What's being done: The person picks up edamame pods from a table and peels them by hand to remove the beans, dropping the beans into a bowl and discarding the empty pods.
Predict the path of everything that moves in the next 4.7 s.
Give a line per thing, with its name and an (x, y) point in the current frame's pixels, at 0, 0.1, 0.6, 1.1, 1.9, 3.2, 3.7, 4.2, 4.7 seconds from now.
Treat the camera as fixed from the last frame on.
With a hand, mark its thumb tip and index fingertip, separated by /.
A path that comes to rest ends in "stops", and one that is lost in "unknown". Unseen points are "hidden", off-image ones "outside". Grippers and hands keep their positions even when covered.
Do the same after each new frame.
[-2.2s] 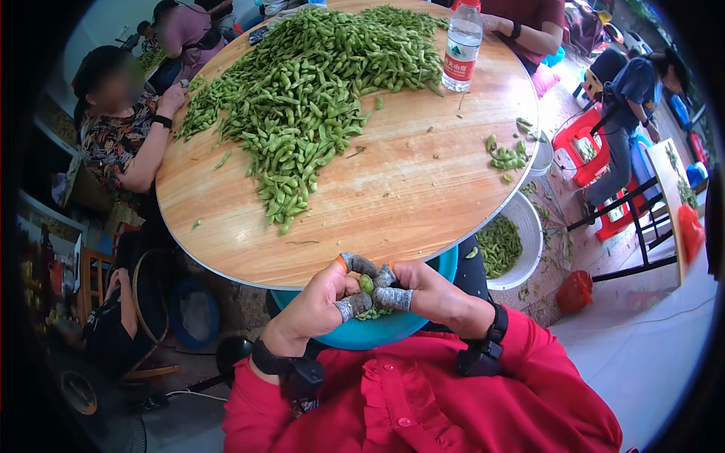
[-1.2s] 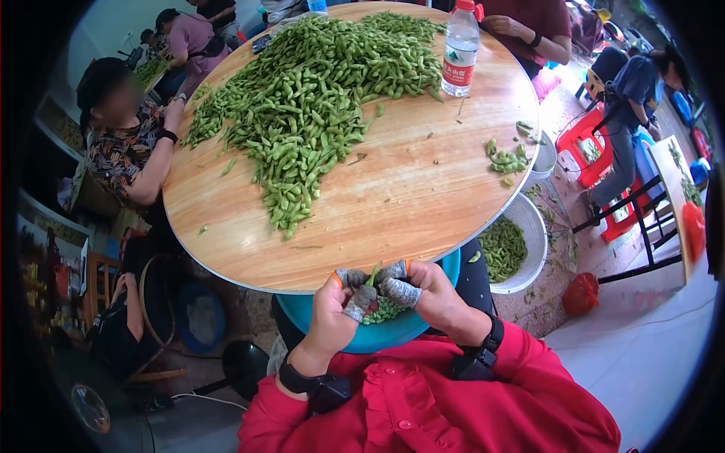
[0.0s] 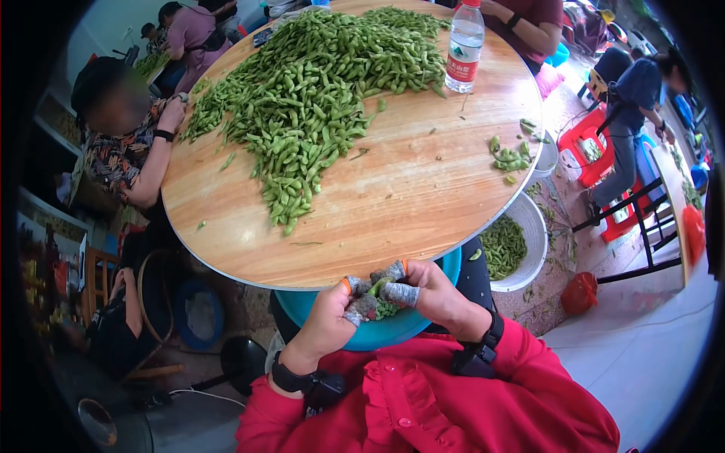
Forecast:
green edamame pod: hidden hidden hidden (284, 226) (353, 272) (365, 277) (356, 289) (352, 288) (445, 263)
left hand: (370, 298)/(371, 296) (363, 293)/(363, 290) (364, 283)/(364, 277) (293, 234)/(285, 226) (347, 281)/(344, 268) (361, 290)/(358, 283) (349, 291)/(354, 293) (342, 293)/(350, 289) (340, 293)/(340, 277)
right hand: (383, 289)/(375, 284) (381, 292)/(377, 280) (392, 286)/(378, 267) (544, 239)/(548, 237) (365, 264)/(352, 253) (375, 276)/(372, 281) (367, 292)/(361, 292) (367, 301)/(370, 294) (459, 260)/(460, 255)

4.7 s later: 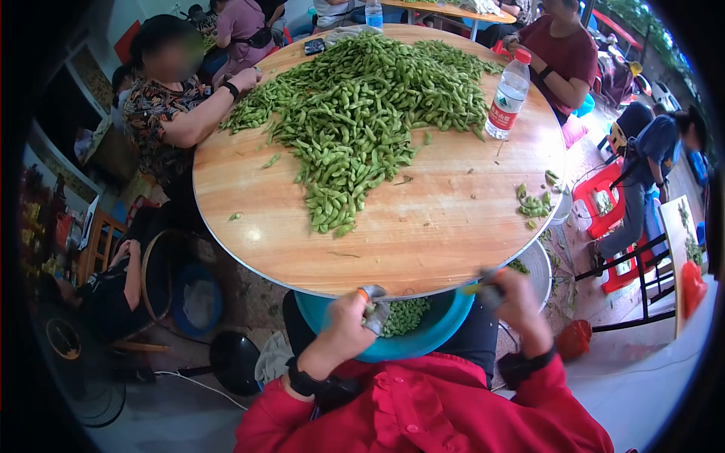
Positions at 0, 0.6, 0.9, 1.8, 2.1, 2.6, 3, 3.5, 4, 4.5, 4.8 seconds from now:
green edamame pod: hidden (375, 258) (396, 283) (401, 287) (398, 294) (423, 304) hidden hidden hidden hidden hidden
green edamame pod: hidden hidden hidden hidden hidden hidden hidden (344, 228) (320, 239) (361, 263) (321, 258)
thin green stem: (344, 254) (344, 254) (344, 254) (344, 254) (344, 254) (344, 254) (344, 254) (344, 254) (350, 264) (497, 203) (515, 212)
left hand: (376, 304)/(378, 289) (371, 262)/(369, 266) (388, 287)/(387, 292) (396, 298)/(394, 289) (392, 298)/(392, 304) (389, 328)/(396, 307) (366, 264)/(366, 249) (346, 236)/(341, 233) (326, 250)/(325, 241) (361, 275)/(364, 269) (328, 263)/(325, 259)
right hand: (483, 288)/(485, 283) (418, 271)/(409, 263) (408, 283)/(402, 290) (408, 289)/(406, 293) (408, 301)/(406, 303) (435, 308)/(434, 302) (542, 276)/(547, 275) (439, 283)/(437, 275) (361, 281)/(357, 269) (502, 213)/(502, 206) (476, 257)/(478, 247)

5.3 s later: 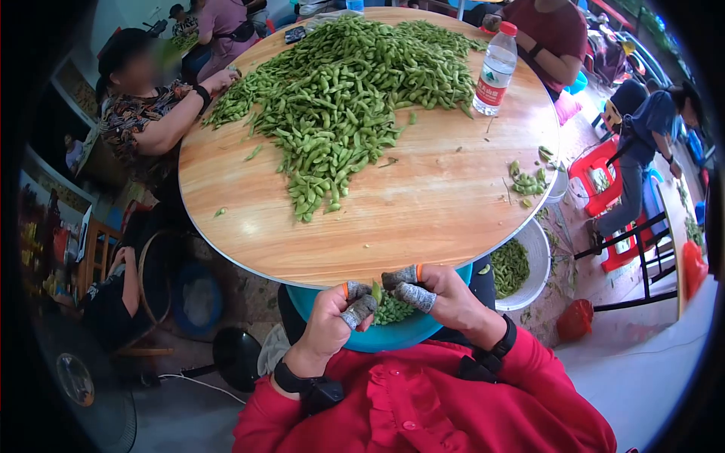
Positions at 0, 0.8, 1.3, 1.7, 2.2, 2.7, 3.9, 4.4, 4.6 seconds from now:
green edamame pod: (376, 291) (390, 287) (386, 287) (390, 284) (379, 292) (396, 275) stops
left hand: (371, 301)/(375, 302) (387, 303)/(389, 293) (373, 292)/(380, 292) (390, 295)/(383, 281) (372, 290)/(380, 280) (384, 290)/(383, 281) (377, 276)/(389, 293) (390, 293)/(389, 278) (386, 293)/(384, 279)
right hand: (397, 290)/(388, 285) (398, 288)/(395, 289) (402, 289)/(391, 289) (398, 287)/(397, 289) (391, 300)/(396, 293) (408, 275)/(396, 276) (403, 280)/(394, 278) stops

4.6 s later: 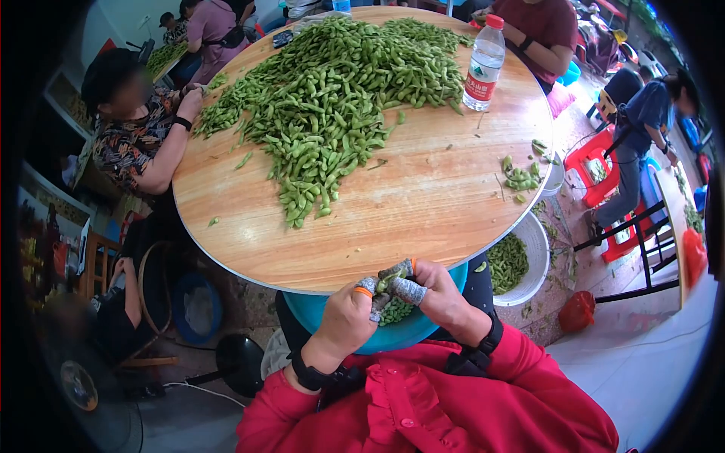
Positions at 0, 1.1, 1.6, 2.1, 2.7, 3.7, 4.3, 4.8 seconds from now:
green edamame pod: (387, 280) (517, 269) hidden hidden hidden hidden hidden hidden
green edamame pod: hidden hidden (325, 204) (351, 272) (387, 276) (395, 280) (390, 286) (381, 301)
left hand: (378, 296)/(375, 283) (386, 311)/(391, 298) (330, 210)/(321, 206) (367, 277)/(359, 264) (380, 291)/(376, 277) (375, 304)/(383, 285) (380, 288)/(385, 295) (383, 306)/(389, 294)
right hand: (392, 285)/(383, 283) (512, 272)/(515, 260) (494, 256)/(495, 246) (382, 263)/(368, 262) (402, 269)/(394, 262) (405, 280)/(401, 289) (400, 292)/(398, 290) (399, 310)/(398, 301)

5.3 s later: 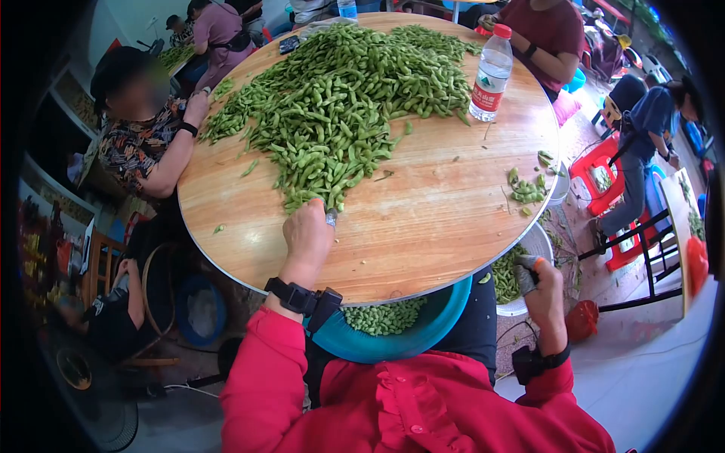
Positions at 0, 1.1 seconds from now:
green edamame pod: (326, 208) (396, 288)
left hand: (327, 215)/(320, 214) (384, 297)/(383, 287)
right hand: (520, 270)/(521, 260) (407, 295)/(400, 296)

